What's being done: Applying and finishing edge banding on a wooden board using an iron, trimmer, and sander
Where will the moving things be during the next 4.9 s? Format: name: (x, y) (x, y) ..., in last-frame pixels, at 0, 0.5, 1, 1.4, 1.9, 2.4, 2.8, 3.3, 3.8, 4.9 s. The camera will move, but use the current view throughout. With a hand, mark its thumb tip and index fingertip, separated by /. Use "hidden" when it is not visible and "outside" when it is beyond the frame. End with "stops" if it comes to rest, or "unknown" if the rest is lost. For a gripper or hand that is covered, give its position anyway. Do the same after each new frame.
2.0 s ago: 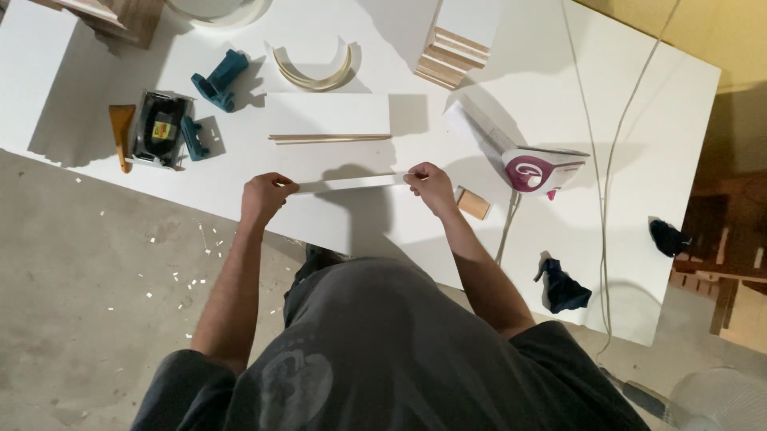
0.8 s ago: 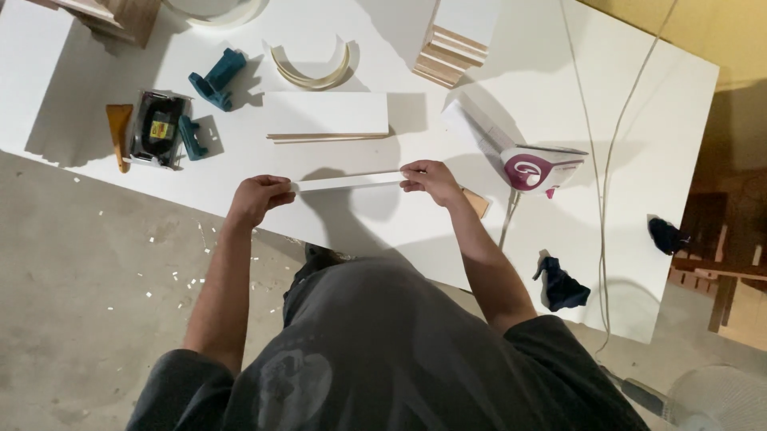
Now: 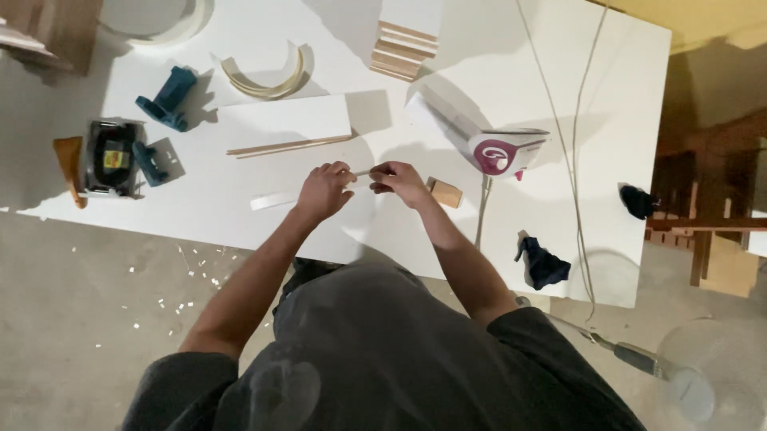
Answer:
folded white paper sheet: (436, 120) (436, 120) (433, 121) (413, 128) (328, 160) (306, 175) (289, 173) (326, 175) (329, 191) (319, 194)
left hand: (347, 192)/(350, 183) (377, 167)/(372, 163) (413, 99)/(407, 87) (379, 117)/(372, 107) (292, 168)/(287, 161) (286, 179)/(283, 165) (253, 184)/(250, 169) (262, 191)/(254, 180) (283, 199)/(282, 191) (272, 204)/(279, 205)
right hand: (371, 174)/(373, 169) (487, 182)/(505, 184) (504, 167)/(515, 170) (502, 176)/(516, 180) (401, 160)/(395, 157) (361, 163)/(350, 152) (359, 164)/(337, 153) (384, 169)/(391, 158) (372, 180)/(378, 177) (370, 185)/(369, 186)

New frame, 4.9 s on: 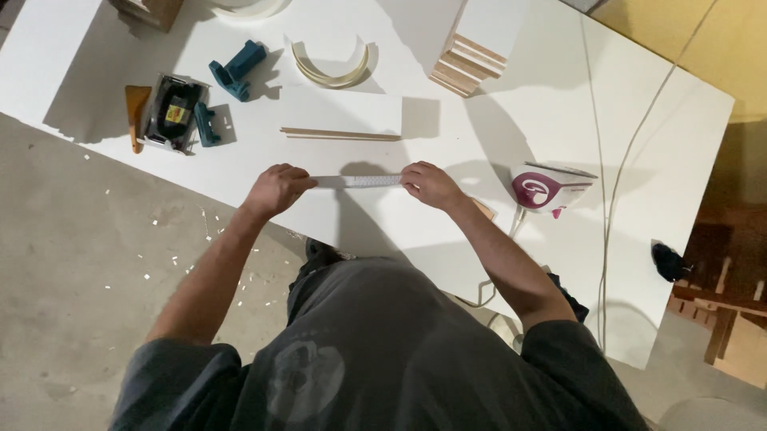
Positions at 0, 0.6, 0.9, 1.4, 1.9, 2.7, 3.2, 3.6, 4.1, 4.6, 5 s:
purple and white iron: (549, 189) (549, 189) (549, 189) (549, 189) (549, 189) (432, 183) (416, 179) (382, 180) (331, 180) (399, 177) (413, 178)
left hand: (310, 182)/(316, 185) (307, 183)/(315, 184) (308, 183)/(316, 184) (382, 187)/(385, 184) (380, 185)/(382, 185) (379, 186)/(380, 184) (375, 186)/(371, 186) (299, 178)/(291, 178) (307, 183)/(298, 184) stops
right hand: (406, 184)/(405, 185) (405, 183)/(407, 184) (403, 183)/(407, 184) (402, 195)/(405, 184) (529, 201)/(551, 209) (429, 173)/(449, 171) (409, 176)/(431, 168) (373, 176)/(396, 166) (314, 174)/(341, 166) (392, 174)/(417, 164) (408, 176)/(432, 167)

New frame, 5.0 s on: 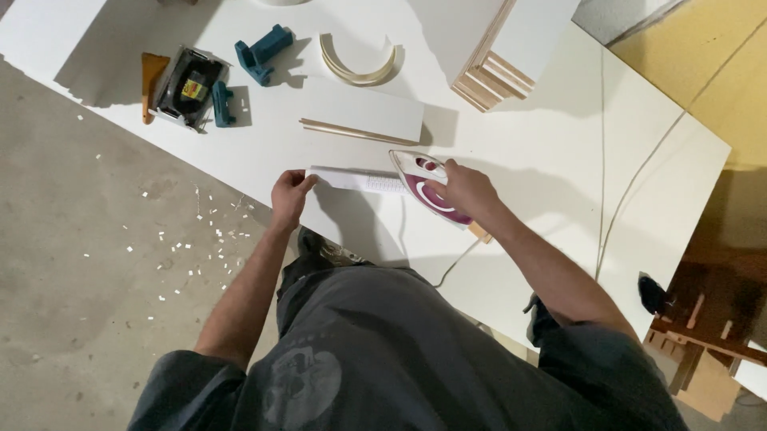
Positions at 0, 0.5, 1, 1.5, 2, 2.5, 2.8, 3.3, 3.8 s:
folded white paper sheet: (372, 182) (340, 177) (328, 177) (315, 176) (413, 185) (416, 185) (416, 188) (329, 178) (416, 187)
purple and white iron: (430, 187) (371, 183) (353, 180) (334, 177) (307, 177) (311, 177) (314, 179) (348, 180) (304, 174)
left hand: (318, 177)/(307, 176) (320, 183)/(311, 186) (319, 180)/(315, 185) (298, 179)/(301, 181) (292, 183)/(299, 184) stops
right hand: (427, 184)/(450, 178) (366, 177)/(389, 169) (348, 174)/(373, 167) (331, 171)/(355, 163) (308, 172)/(332, 164) (312, 174)/(337, 164) (314, 176)/(339, 165) (348, 176)/(373, 166) (307, 173)/(331, 164)

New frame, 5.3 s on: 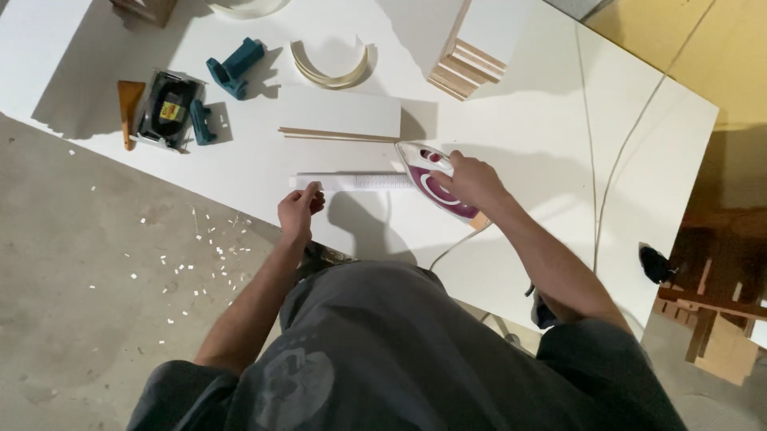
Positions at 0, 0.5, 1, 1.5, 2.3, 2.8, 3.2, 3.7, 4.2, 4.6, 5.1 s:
folded white paper sheet: (357, 183) (355, 184) (345, 184) (314, 184) (382, 182) (315, 185) (352, 182) (474, 109) (475, 128) (450, 131) (455, 127)
purple and white iron: (436, 180) (427, 183) (385, 181) (341, 182) (278, 185) (339, 183) (426, 190) (566, 169) (563, 181) (539, 176) (552, 176)
left hand: (319, 181)/(317, 196) (324, 183)/(323, 198) (317, 186)/(315, 198) (306, 184)/(303, 195) (270, 192)/(291, 187) (288, 183)/(288, 189) (296, 181)/(292, 190) (462, 102)/(452, 106) (434, 114)/(429, 117) (410, 121)/(406, 117) (409, 119)/(407, 116)
right hand: (435, 173)/(455, 170) (425, 178)/(446, 173) (379, 179)/(400, 168) (334, 174)/(357, 165) (275, 183)/(297, 169) (334, 182)/(359, 169) (424, 180)/(447, 179) (546, 191)/(567, 202) (538, 198)/(552, 207) (519, 193)/(533, 201) (530, 194)/(538, 201)

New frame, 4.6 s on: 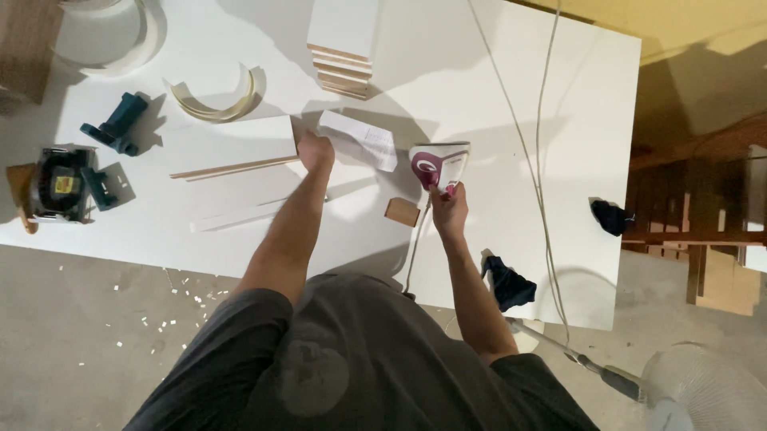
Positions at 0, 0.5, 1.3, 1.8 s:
small brown sanding block: (403, 212) (403, 212) (403, 212) (378, 200)
left hand: (317, 138)/(315, 135) (313, 137)/(313, 134) (341, 141)/(323, 141) (172, 236)/(161, 220)
right hand: (433, 187)/(449, 191) (443, 186)/(455, 190) (432, 193)/(449, 196) (368, 211)/(371, 189)

